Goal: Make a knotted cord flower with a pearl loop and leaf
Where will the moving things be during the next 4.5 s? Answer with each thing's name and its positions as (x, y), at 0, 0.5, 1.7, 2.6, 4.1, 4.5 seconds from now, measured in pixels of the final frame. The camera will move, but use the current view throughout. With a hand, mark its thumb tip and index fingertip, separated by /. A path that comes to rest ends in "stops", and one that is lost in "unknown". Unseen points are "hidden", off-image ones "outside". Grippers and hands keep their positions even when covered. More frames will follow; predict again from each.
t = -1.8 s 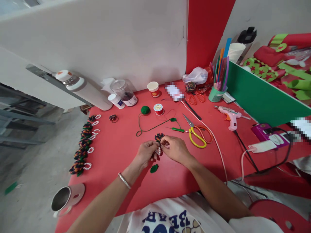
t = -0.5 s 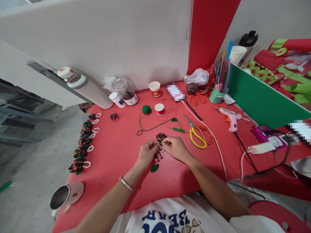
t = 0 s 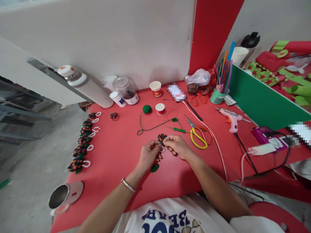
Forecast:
left hand: (163, 145)/(161, 146) (162, 144)/(161, 145) (162, 143)/(161, 143) (163, 141)/(166, 141) (162, 145)/(164, 145) (166, 149)/(163, 149)
right hand: (164, 142)/(165, 144) (163, 144)/(164, 148) (164, 142)/(166, 143) (163, 140)/(165, 141) (164, 134)/(166, 135) (166, 133)/(168, 133)

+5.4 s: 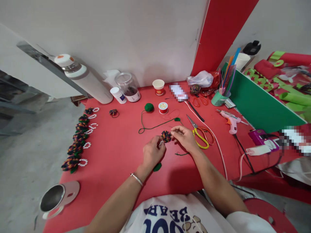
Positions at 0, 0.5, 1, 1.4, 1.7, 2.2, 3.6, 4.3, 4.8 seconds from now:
multicolored knotted cord flower with pearl loop: (166, 137) (166, 138) (167, 140) (168, 139) (167, 140) (167, 145) (166, 139) (166, 142) (161, 136)
right hand: (171, 132)/(171, 131) (170, 132)/(167, 133) (171, 132)/(168, 134) (172, 131)/(170, 134) (172, 132)/(170, 134) (170, 134)/(168, 136) (171, 134)/(168, 135) (171, 134)/(168, 136) (170, 136)/(168, 139)

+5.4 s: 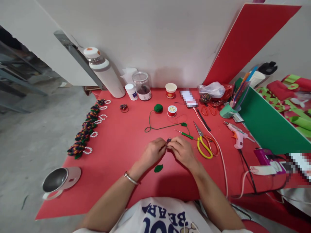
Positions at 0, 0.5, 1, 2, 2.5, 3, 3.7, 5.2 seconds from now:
multicolored knotted cord flower with pearl loop: (168, 142) (169, 149) (163, 132) (168, 137) (169, 136) (168, 138) stops
left hand: (164, 146)/(166, 149) (165, 145)/(169, 146) (164, 138)/(161, 142) (168, 139)/(164, 143) (168, 141)/(167, 141) (169, 141)/(167, 142) (169, 141)/(167, 142) (171, 143)/(170, 147)
right hand: (170, 146)/(167, 148) (170, 144)/(170, 145) (168, 146)/(165, 147) (170, 144)/(166, 144) (171, 143)/(168, 144) (172, 142)/(169, 143) (173, 143)/(172, 145) (174, 140)/(173, 145)

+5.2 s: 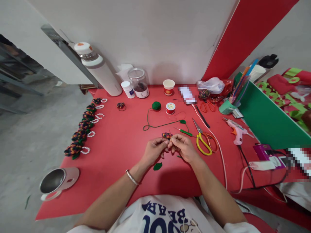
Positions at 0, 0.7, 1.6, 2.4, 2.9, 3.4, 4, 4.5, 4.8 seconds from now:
multicolored knotted cord flower with pearl loop: (166, 137) (166, 141) (168, 139) (169, 142) (173, 143) (172, 142) (165, 142) stops
left hand: (170, 141)/(169, 145) (168, 139)/(169, 146) (167, 143)/(167, 143) (168, 143)/(168, 143) (171, 148)/(171, 145) (169, 144)/(169, 148) (168, 143)/(169, 140) (167, 143)/(168, 139) (166, 142)/(166, 137)
right hand: (172, 138)/(172, 142) (170, 142)/(170, 146) (169, 148)/(169, 149) (172, 138)/(172, 142) (176, 137)/(175, 139) (175, 141)/(174, 144) (177, 139)/(174, 141) (179, 136)/(175, 135) (180, 136)/(175, 134)

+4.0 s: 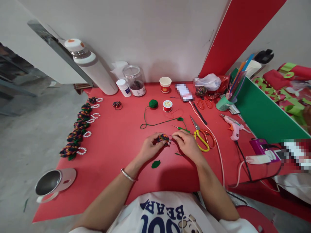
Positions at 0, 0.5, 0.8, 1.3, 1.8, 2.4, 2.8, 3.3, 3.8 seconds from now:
multicolored knotted cord flower with pearl loop: (162, 139) (162, 140) (161, 140) (162, 133) (164, 132) (161, 131) (159, 133) (158, 134) (158, 138)
left hand: (165, 141)/(167, 138) (165, 140)/(166, 136) (164, 139)/(164, 135) (161, 137)/(163, 132) (167, 133)/(170, 135) (164, 133)/(165, 135) (163, 134)/(164, 135) (161, 132)/(162, 134) (163, 139)/(165, 139)
right hand: (174, 136)/(172, 138) (177, 133)/(173, 132) (177, 133)/(173, 132) (190, 131)/(187, 128) (205, 143)/(202, 135) (176, 135)/(169, 125) (169, 132)/(164, 128) (166, 133)/(163, 133) (171, 127)/(170, 130)

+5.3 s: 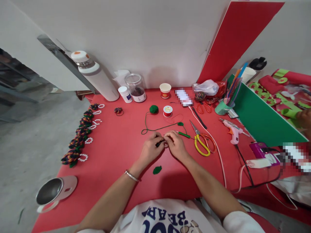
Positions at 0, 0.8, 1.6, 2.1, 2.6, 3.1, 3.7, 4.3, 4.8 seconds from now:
left hand: (163, 141)/(166, 143) (162, 142)/(164, 138) (161, 140)/(164, 139) (160, 140)/(164, 138) (161, 139)/(162, 141) (160, 139)/(162, 140) (160, 142)/(164, 135) (163, 136)/(164, 140) (159, 133)/(160, 136)
right hand: (166, 136)/(164, 139) (165, 135)/(165, 138) (166, 139)/(164, 131) (165, 139)/(164, 130) (164, 140)/(164, 130) (164, 140)/(163, 131) (168, 135)/(168, 128) (167, 138)/(165, 128) (163, 142)/(159, 136)

